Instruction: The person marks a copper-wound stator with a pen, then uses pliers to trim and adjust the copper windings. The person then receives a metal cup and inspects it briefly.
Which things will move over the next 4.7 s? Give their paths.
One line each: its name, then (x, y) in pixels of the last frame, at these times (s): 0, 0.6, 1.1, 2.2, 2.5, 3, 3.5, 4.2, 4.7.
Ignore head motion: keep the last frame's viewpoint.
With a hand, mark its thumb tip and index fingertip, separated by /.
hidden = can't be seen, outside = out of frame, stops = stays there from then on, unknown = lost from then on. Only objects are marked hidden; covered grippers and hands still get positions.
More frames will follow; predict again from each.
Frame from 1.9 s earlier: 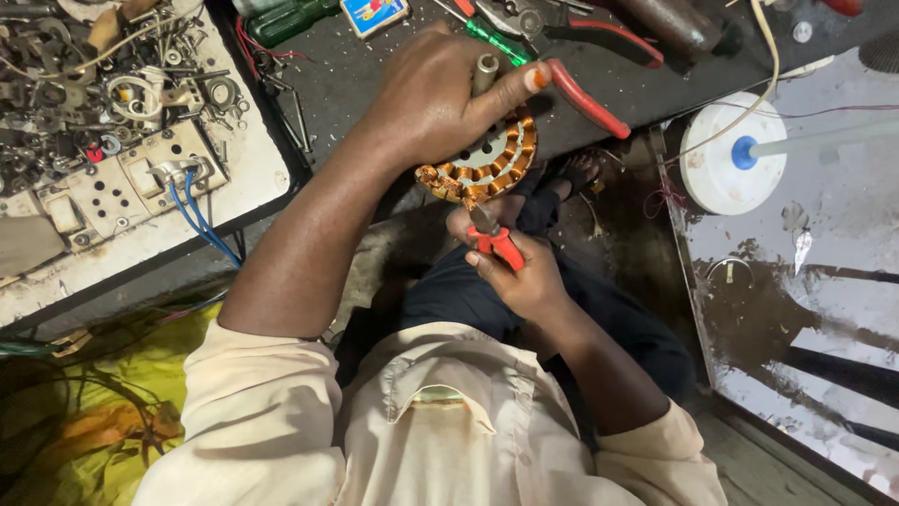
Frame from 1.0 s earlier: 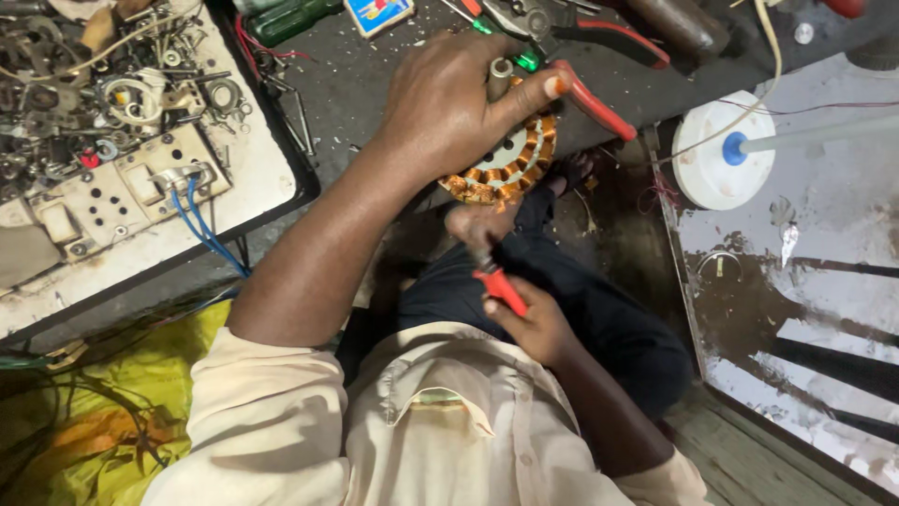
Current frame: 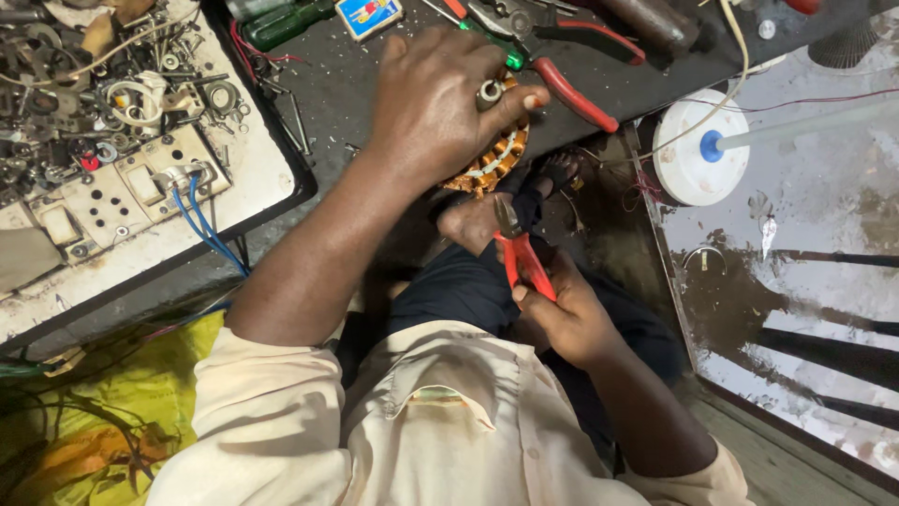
copper-wound stator: (475, 134) (475, 136) (475, 136) (483, 133) (482, 135) (481, 130) (462, 143) stops
red-handled cutting pliers: (515, 246) (511, 239) (514, 240) (509, 236) (499, 238) (497, 237) (492, 247) stops
left hand: (541, 102)/(497, 64) (544, 104)/(488, 74) (545, 110)/(486, 79) (548, 144)/(493, 62) (552, 140)/(489, 63) (552, 143)/(500, 58) (541, 129)/(494, 58) (533, 126)/(494, 59) (532, 122)/(492, 60)
right hand: (518, 292)/(515, 274) (514, 280)/(512, 250) (521, 278)/(508, 253) (512, 255)/(500, 241) (488, 277)/(483, 254) (486, 273)/(479, 248) (479, 285)/(473, 259) (483, 277)/(468, 264) (484, 276)/(470, 261)

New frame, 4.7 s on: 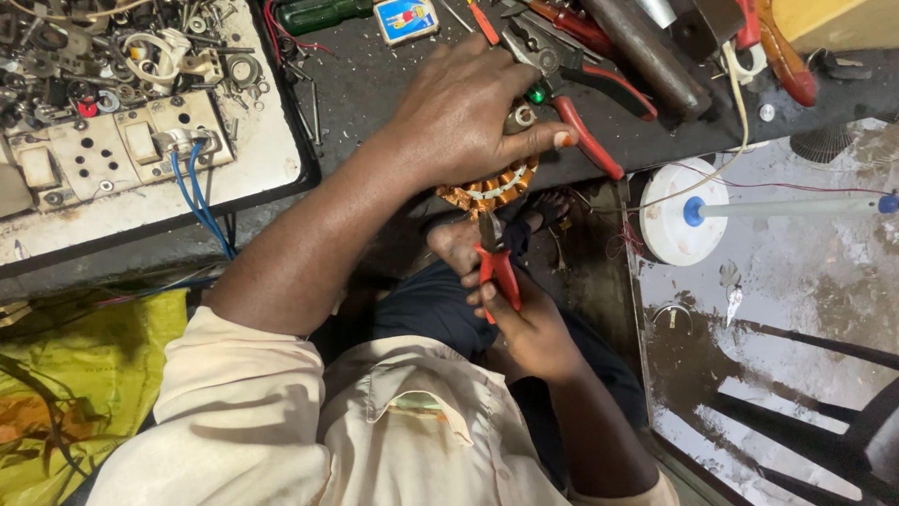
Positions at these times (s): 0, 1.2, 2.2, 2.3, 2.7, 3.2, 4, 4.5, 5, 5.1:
copper-wound stator: (489, 155) (486, 157) (476, 159) (478, 160) (479, 165) (479, 166) (493, 161) (518, 162) (507, 167) (502, 166)
red-handled cutting pliers: (494, 259) (491, 258) (484, 250) (485, 250) (487, 263) (483, 256) (492, 300) (514, 276) (511, 266) (510, 265)
left hand: (565, 144)/(531, 81) (560, 146)/(532, 75) (551, 121)/(525, 83) (552, 119)/(525, 81) (552, 119)/(521, 103) (535, 103)/(513, 101) (548, 101)/(527, 65) (579, 131)/(545, 83) (573, 137)/(534, 93) (568, 139)/(535, 86)
right hand: (488, 287)/(473, 271) (480, 295)/(469, 274) (467, 250)/(474, 231) (466, 252)/(474, 234) (468, 288)/(471, 273) (464, 254)/(466, 241) (482, 332)/(474, 317) (505, 308)/(509, 269) (505, 296)/(504, 262) (506, 295)/(503, 269)

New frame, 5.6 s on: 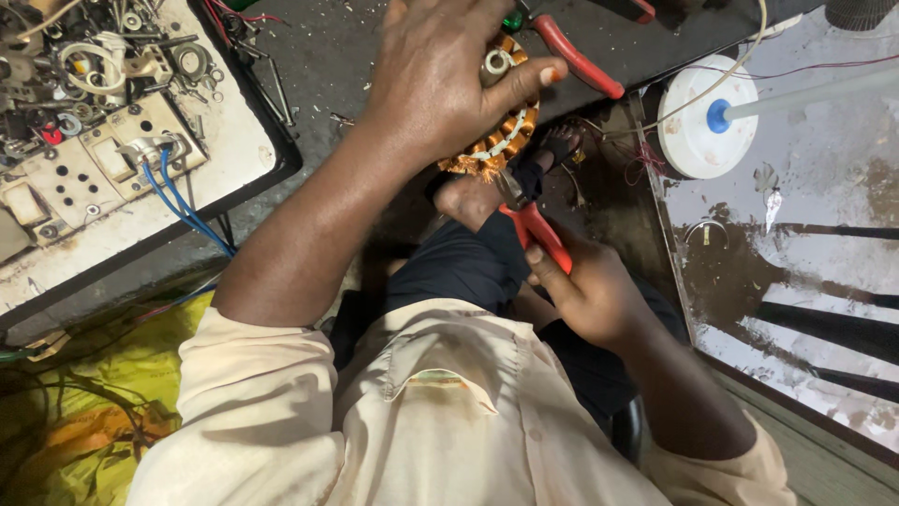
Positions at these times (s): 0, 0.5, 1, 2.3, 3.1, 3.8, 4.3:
copper-wound stator: (483, 115) (486, 108) (485, 110) (461, 115) (465, 113) (467, 110) (482, 112)
red-handled cutting pliers: (525, 218) (520, 219) (508, 222) (489, 215) (492, 231) (500, 218) (501, 213)
left hand: (557, 78)/outside (568, 114)/outside (562, 113)/outside (509, 31)/(487, 6) (528, 58)/(485, 24) (538, 75)/(482, 29) (549, 115)/(500, 32)
right hand: (532, 253)/(529, 238) (530, 248)/(521, 250) (506, 258)/(489, 242) (470, 225)/(473, 202) (489, 264)/(490, 220) (505, 251)/(492, 228) (517, 238)/(496, 220)

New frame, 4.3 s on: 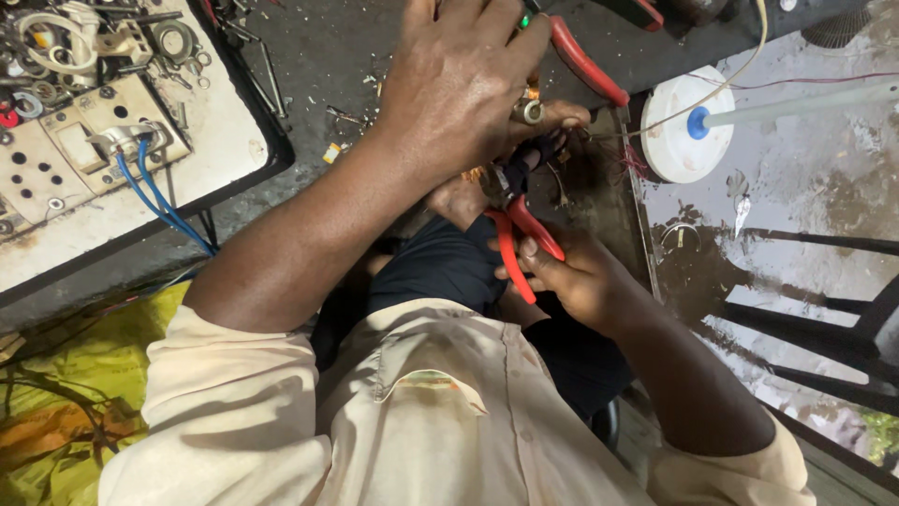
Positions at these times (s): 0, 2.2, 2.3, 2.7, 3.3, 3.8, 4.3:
copper-wound stator: (503, 117) (484, 114) (479, 113) (482, 114) stops
red-handled cutting pliers: (511, 218) (492, 209) (491, 208) (498, 218) (509, 219) (493, 223) (492, 212)
left hand: (572, 125)/(528, 34) (566, 55)/(513, 9) (559, 59)/outside unknown
right hand: (527, 245)/(504, 225) (470, 220)/(475, 189) (475, 225)/(471, 201) (494, 247)/(485, 229) (507, 249)/(494, 255) (468, 250)/(470, 234) (470, 215)/(477, 191)

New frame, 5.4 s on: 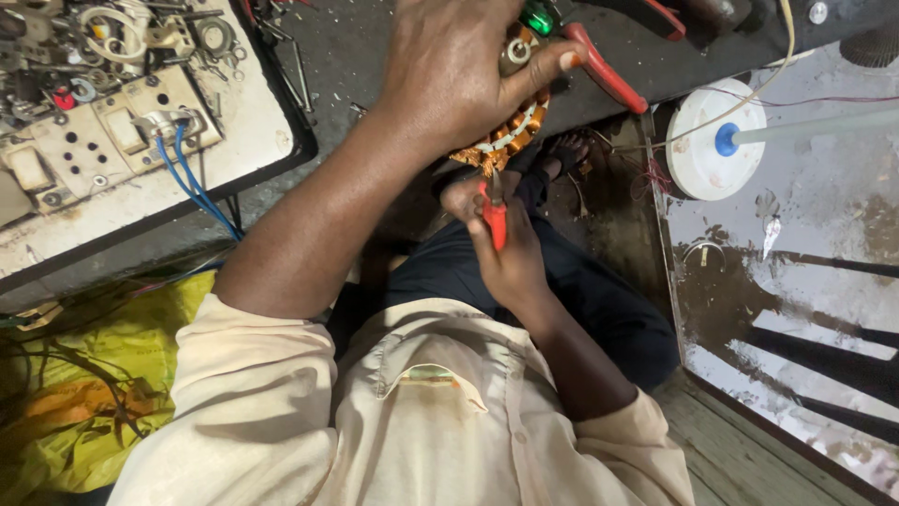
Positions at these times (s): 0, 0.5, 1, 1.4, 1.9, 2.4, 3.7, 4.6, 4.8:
copper-wound stator: (496, 112) (497, 110) (499, 108) (498, 106) (501, 104) (508, 111) (500, 109) (539, 96) (536, 96)
red-handled cutting pliers: (494, 212) (514, 224) (492, 198) (507, 183) (541, 174) (556, 245) (549, 213) (564, 185) (557, 190)
right hand: (477, 226)/(486, 196) (501, 207)/(537, 174) (495, 179)/(515, 148) (512, 178)/(521, 146) (512, 162)/(532, 135) (529, 275)/(550, 258) (555, 263)/(556, 263) (563, 224)/(581, 239) (563, 226)/(571, 217)

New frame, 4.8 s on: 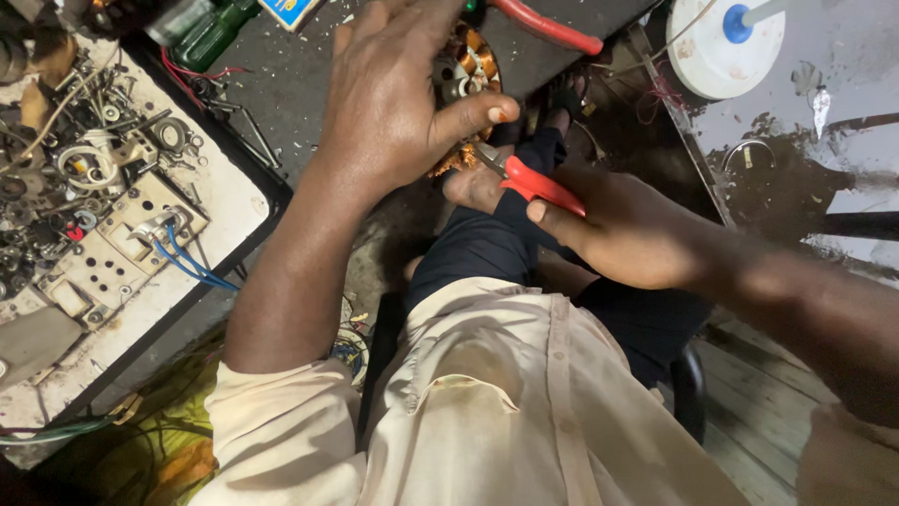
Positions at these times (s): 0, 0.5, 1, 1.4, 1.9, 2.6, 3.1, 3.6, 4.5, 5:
copper-wound stator: (454, 98) (448, 107) (438, 112) (426, 117) (429, 120) (423, 121) (416, 119) (419, 123) (415, 129) (413, 128)
red-handled cutting pliers: (520, 176) (511, 200) (498, 203) (493, 205) (496, 208) (487, 205) (483, 207) (483, 209) (477, 213) (473, 215)
left hand: (503, 119)/outside (504, 132)/(456, 4) (490, 134)/(450, 6) (481, 141)/(442, 12) (486, 143)/(452, 23) (485, 146)/(443, 23) (484, 150)/(441, 32) (481, 148)/(440, 36) (474, 158)/(436, 46) (470, 161)/(435, 49)
right hand: (532, 212)/(547, 196) (516, 242)/(521, 235) (500, 244)/(497, 226) (500, 251)/(495, 236) (502, 250)/(497, 235) (488, 241)/(489, 224) (482, 246)/(477, 222) (483, 239)/(474, 227) (472, 250)/(465, 238) (465, 247)/(459, 235)

